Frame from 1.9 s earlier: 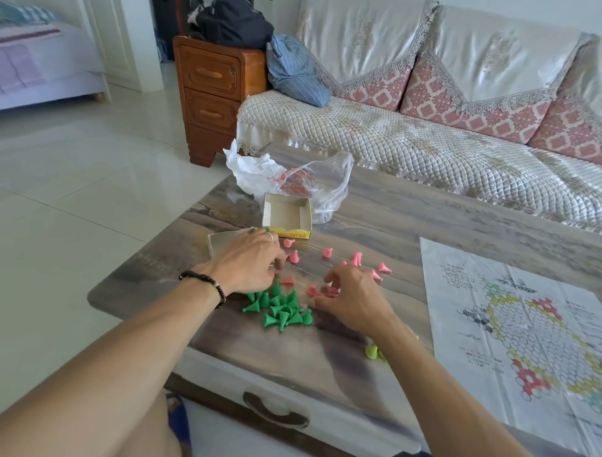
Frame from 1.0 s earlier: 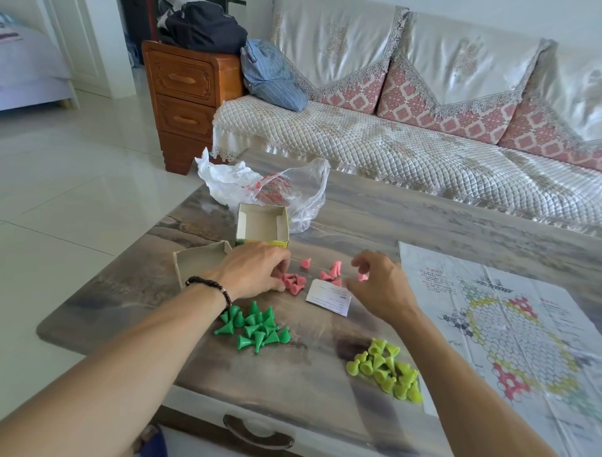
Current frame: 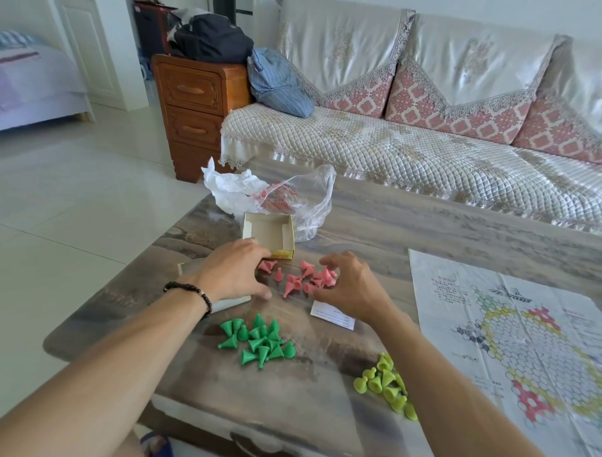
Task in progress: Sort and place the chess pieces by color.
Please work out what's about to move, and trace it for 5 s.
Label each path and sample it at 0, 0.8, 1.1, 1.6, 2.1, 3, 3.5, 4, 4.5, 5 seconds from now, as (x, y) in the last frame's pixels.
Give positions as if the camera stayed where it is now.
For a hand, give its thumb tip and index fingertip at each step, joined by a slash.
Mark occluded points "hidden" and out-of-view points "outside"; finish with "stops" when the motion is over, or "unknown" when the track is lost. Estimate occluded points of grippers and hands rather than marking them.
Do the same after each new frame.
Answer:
bunch of pink cone pieces: (301, 278) (315, 277) (309, 276) (310, 274) stops
bunch of yellow-green cone pieces: (386, 384) (386, 384) (386, 384) (386, 384) (386, 384) (401, 391) (396, 374) (391, 364) (395, 357) (409, 334)
left hand: (275, 296)/(267, 263) (300, 290)/(305, 249) (293, 313)/(305, 263) (278, 291)/(290, 264) (310, 278)/(311, 254) (406, 411)/(400, 342) (394, 378)/(388, 355) (388, 365)/(377, 351) (397, 360)/(382, 342) (400, 338)/(387, 323)
right hand: (309, 287)/(321, 256) (334, 287)/(342, 258) (315, 286)/(323, 255) (319, 286)/(329, 256) (309, 286)/(314, 251) (416, 384)/(416, 345) (396, 390)/(397, 345) (398, 366)/(406, 361) (406, 356)/(422, 376) (427, 329)/(439, 349)

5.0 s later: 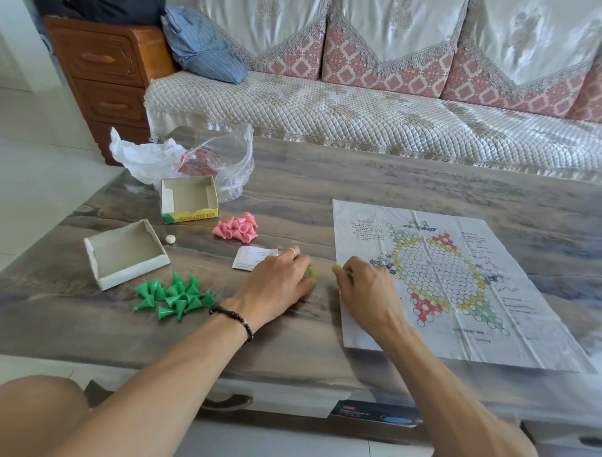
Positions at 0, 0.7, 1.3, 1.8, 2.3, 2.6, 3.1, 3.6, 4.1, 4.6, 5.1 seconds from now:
bunch of yellow-green cone pieces: (324, 270) (377, 261) stops
bunch of dark green cone pieces: (174, 297) (174, 297) (174, 297) (174, 297) (174, 297) (174, 297) (174, 297) (184, 291) (209, 276) (212, 269) (264, 248)
left hand: (314, 274)/(304, 264) (377, 253)/(371, 248) (352, 266)/(358, 238) (351, 266)/(365, 239) (349, 268)/(355, 246) (296, 298)/(295, 281) (155, 327)/(155, 262) (172, 303)/(178, 253) (192, 275)/(191, 279) (188, 249)/(188, 260) (248, 241)/(253, 242)
right hand: (337, 263)/(349, 279) (389, 245)/(402, 262) (389, 228)/(379, 240) (403, 241)/(405, 261) (397, 242)/(391, 257) (326, 274)/(330, 261) (184, 322)/(195, 276) (179, 295)/(188, 285) (209, 271)/(223, 279) (221, 265)/(231, 280) (294, 235)/(301, 260)

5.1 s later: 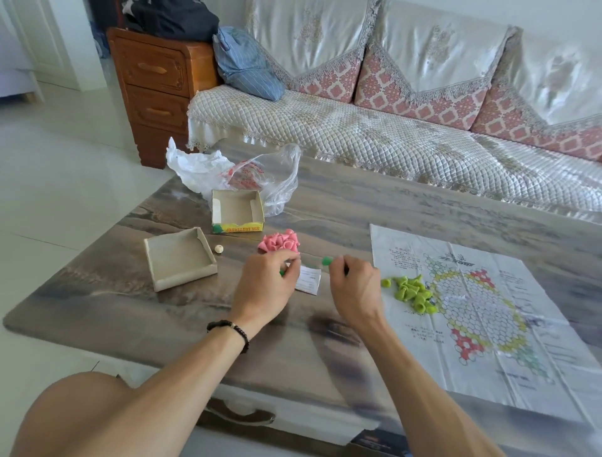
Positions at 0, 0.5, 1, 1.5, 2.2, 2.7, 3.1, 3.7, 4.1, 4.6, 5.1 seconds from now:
bunch of pink cone pieces: (279, 242) (279, 242) (279, 242) (279, 242) (279, 242) (279, 242) (279, 242) (279, 242) (281, 243) (285, 245) (291, 244)
bunch of dark green cone pieces: (308, 267) (486, 304) (521, 351) (533, 361) (536, 363) (529, 361) (533, 365) stops
left hand: (297, 259)/(301, 261) (487, 293)/(488, 305) (532, 319)/(542, 325) (529, 331)/(532, 308) (531, 368)/(530, 334) (524, 375)/(515, 337) (463, 341)/(445, 298) (266, 261)/(266, 227) (277, 250)/(275, 213) (287, 243)/(282, 233) (288, 240)/(282, 239)
right hand: (341, 258)/(348, 283) (530, 309)/(543, 337) (550, 341)/(567, 366) outside/(576, 345) outside/(562, 330) (584, 384)/(571, 371) (507, 327)/(516, 301) (304, 261)/(310, 234) (286, 248)/(276, 229) (295, 236)/(295, 233) (302, 235)/(306, 233)

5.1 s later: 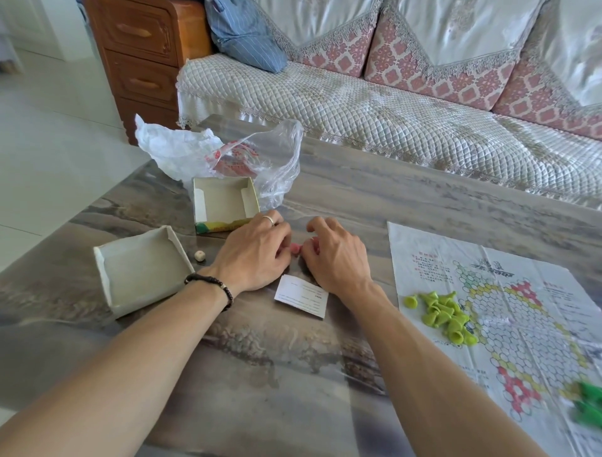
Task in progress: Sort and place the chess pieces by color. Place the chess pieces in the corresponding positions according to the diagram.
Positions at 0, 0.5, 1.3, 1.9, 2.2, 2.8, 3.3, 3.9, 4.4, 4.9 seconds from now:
bunch of pink cone pieces: (295, 249) (304, 239) (315, 217) (502, 226) (568, 265) (598, 305) (582, 304) (587, 294) (594, 293) outside
left hand: (291, 244)/(283, 242) (299, 236)/(290, 235) (307, 211)/(305, 210) (473, 216)/(460, 222) (540, 252)/(530, 264) (563, 287)/(541, 268) (537, 327)/(512, 277) (525, 303)/(525, 284) (534, 294)/(537, 270) (474, 285)/(445, 264)
right hand: (308, 238)/(314, 235) (323, 237)/(330, 248) (337, 220)/(345, 242) (508, 231)/(517, 255) (561, 268)/(571, 291) (580, 279)/(571, 300) (573, 292)/(568, 311) (533, 301)/(542, 282) (537, 301)/(541, 273) (544, 288)/(530, 281)

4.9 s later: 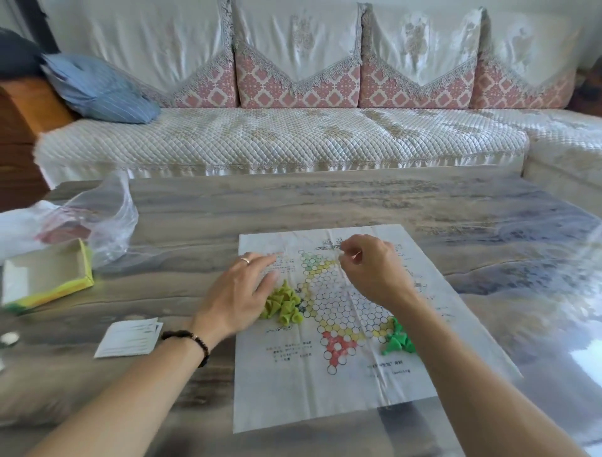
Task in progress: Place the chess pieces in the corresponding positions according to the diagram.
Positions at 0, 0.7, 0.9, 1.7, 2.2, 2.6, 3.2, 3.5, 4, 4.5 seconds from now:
yellow-green cone piece: hidden (289, 283) (320, 265) (306, 277) stops
yellow-green cone piece: hidden hidden hidden hidden (291, 297) (311, 294) (310, 289) stops
yellow-green cone piece: hidden hidden hidden (283, 315) (283, 315) (283, 315) (283, 315) (283, 315) (307, 306) hidden
left hand: (279, 270)/(275, 258) (252, 298)/(251, 274) (260, 313)/(253, 274) (262, 325)/(253, 275) (264, 332)/(253, 275) stops
right hand: (344, 251)/(340, 249) (293, 269)/(287, 271) (328, 257)/(321, 259) (319, 271)/(314, 253) (294, 292)/(293, 290) (316, 291)/(315, 281) (311, 286)/(313, 285) (317, 283)/(323, 284) (330, 307)/(317, 297) (326, 286)/(320, 285)

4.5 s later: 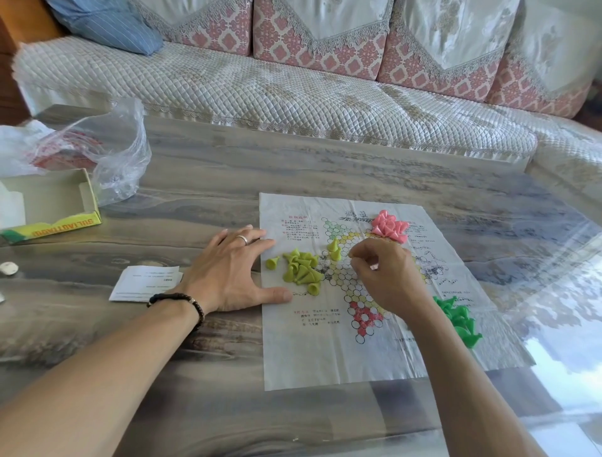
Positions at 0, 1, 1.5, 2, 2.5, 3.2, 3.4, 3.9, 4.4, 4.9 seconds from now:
yellow-green cone piece: (313, 288) (313, 288) (310, 289) (351, 277) (340, 277) (341, 276) (341, 275) (341, 275) (341, 275) hidden
yellow-green cone piece: hidden hidden hidden hidden (318, 272) (319, 264) (332, 256) (349, 290) stops
right hand: (355, 257)/(348, 255) (336, 276)/(331, 278) (311, 289)/(310, 284) (357, 275)/(353, 278) (341, 274)/(346, 271) (318, 266)/(309, 248) (338, 256)/(330, 250) (352, 285)/(350, 285) (362, 256)/(358, 252) (309, 239)/(296, 233)

